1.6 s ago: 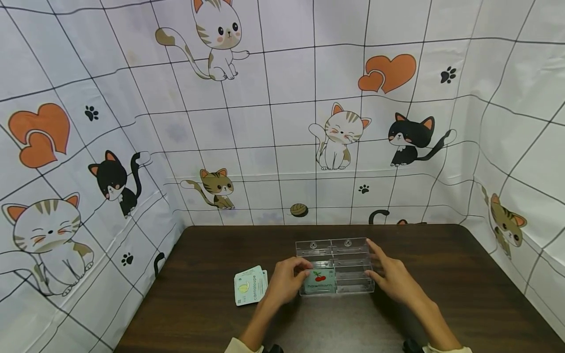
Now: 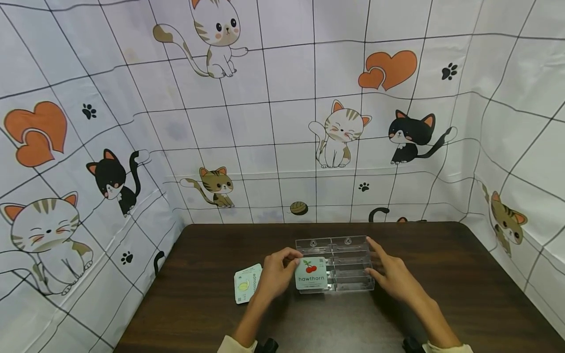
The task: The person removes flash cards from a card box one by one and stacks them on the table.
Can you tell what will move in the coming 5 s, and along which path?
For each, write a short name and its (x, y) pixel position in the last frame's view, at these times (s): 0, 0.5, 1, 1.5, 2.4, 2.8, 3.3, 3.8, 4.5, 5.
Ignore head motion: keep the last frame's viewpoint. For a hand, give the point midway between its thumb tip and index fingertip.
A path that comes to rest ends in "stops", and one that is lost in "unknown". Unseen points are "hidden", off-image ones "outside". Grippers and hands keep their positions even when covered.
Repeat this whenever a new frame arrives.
hawthorn flash card: (311, 273) (310, 272) (307, 271) (303, 272) (296, 271) (294, 272) (288, 272) (278, 274) (270, 274) (264, 275)
left hand: (303, 258) (302, 257) (299, 256) (295, 256) (289, 257) (286, 257) (281, 258) (270, 260) (262, 261) (257, 262)

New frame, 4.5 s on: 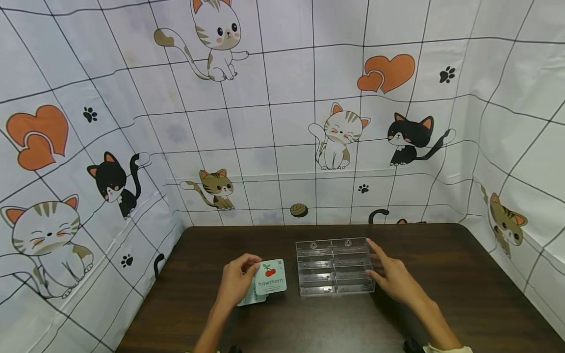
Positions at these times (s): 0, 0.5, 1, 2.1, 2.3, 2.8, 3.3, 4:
hawthorn flash card: (270, 277) (265, 277) (261, 277) (252, 275) (251, 276) (249, 275) (248, 276) (249, 280)
left hand: (263, 263) (257, 264) (254, 264) (245, 262) (244, 262) (241, 262) (240, 263) (242, 267)

